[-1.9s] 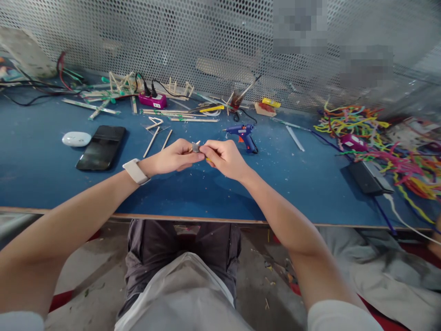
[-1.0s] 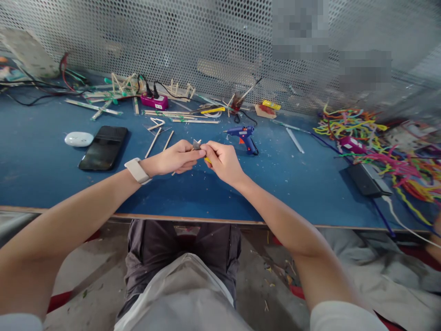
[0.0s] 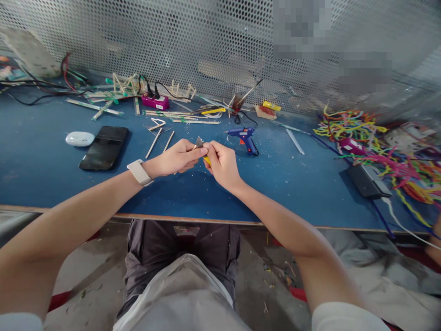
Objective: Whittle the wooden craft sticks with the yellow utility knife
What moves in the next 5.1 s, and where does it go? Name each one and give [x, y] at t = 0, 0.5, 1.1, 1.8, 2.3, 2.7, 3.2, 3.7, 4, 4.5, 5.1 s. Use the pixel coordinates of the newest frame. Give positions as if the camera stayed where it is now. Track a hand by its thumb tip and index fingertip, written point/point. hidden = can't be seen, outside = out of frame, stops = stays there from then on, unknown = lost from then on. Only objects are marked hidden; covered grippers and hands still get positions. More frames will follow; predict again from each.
yellow utility knife: [206, 158] [208, 155] [213, 152] [210, 157] [210, 156] [210, 154] [208, 152] [211, 154] [211, 154] [211, 152] [209, 149]
short wooden craft stick: [196, 143] [196, 142] [201, 136] [202, 143] [201, 141] [201, 141] [199, 141] [200, 143] [200, 143] [199, 142] [196, 139]
left hand: [213, 150]/[186, 162] [213, 146]/[188, 160] [205, 136]/[197, 144] [211, 151]/[198, 154] [209, 147]/[197, 152] [211, 145]/[198, 151] [209, 141]/[197, 149] [207, 149]/[195, 153] [208, 150]/[194, 154] [201, 146]/[195, 151] [202, 145]/[193, 147]
right hand: [204, 142]/[207, 160] [207, 138]/[208, 157] [206, 140]/[210, 154] [202, 141]/[208, 158] [204, 137]/[210, 156] [206, 137]/[210, 155] [207, 136]/[208, 153] [201, 142]/[207, 157] [201, 143]/[211, 159] [201, 156]/[203, 149] [201, 149]/[202, 150]

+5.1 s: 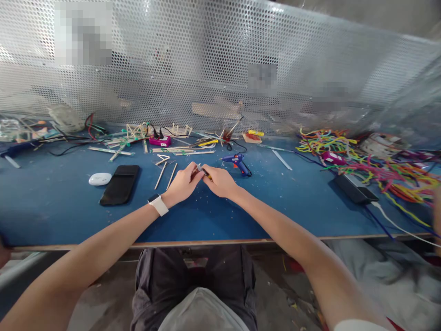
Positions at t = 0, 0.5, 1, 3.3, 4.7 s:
left hand: [201, 173]/[194, 176] [208, 167]/[203, 170] [205, 167]/[199, 172] stops
right hand: [201, 176]/[202, 177] [203, 170]/[207, 172] [203, 170]/[206, 172] [202, 165]/[206, 172] [201, 164]/[207, 172]

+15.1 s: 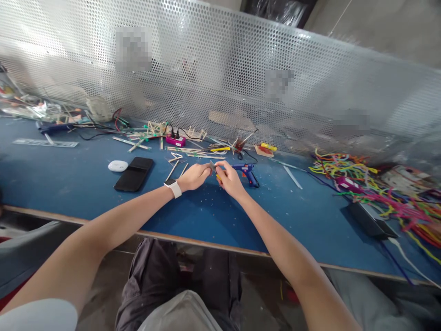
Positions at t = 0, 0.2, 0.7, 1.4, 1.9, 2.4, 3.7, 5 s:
left hand: [209, 168]/[209, 177] [209, 168]/[210, 175] [214, 168]/[213, 175] [220, 168]/[214, 175] [217, 169]/[212, 176] [217, 169]/[212, 175] [221, 167]/[214, 175] [217, 166]/[206, 174]

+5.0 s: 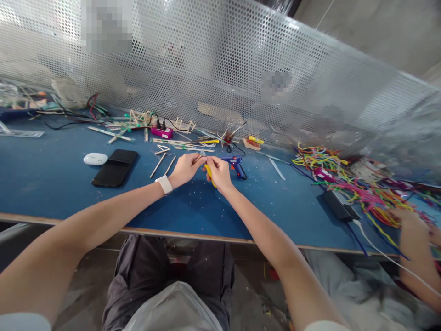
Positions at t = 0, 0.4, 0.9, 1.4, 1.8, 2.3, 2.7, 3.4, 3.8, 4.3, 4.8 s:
left hand: [206, 158]/[194, 167] [205, 159]/[194, 167] [206, 159]/[195, 169] [206, 157]/[191, 167] [202, 159]/[199, 168] [202, 158]/[204, 163] [201, 159]/[200, 165] stops

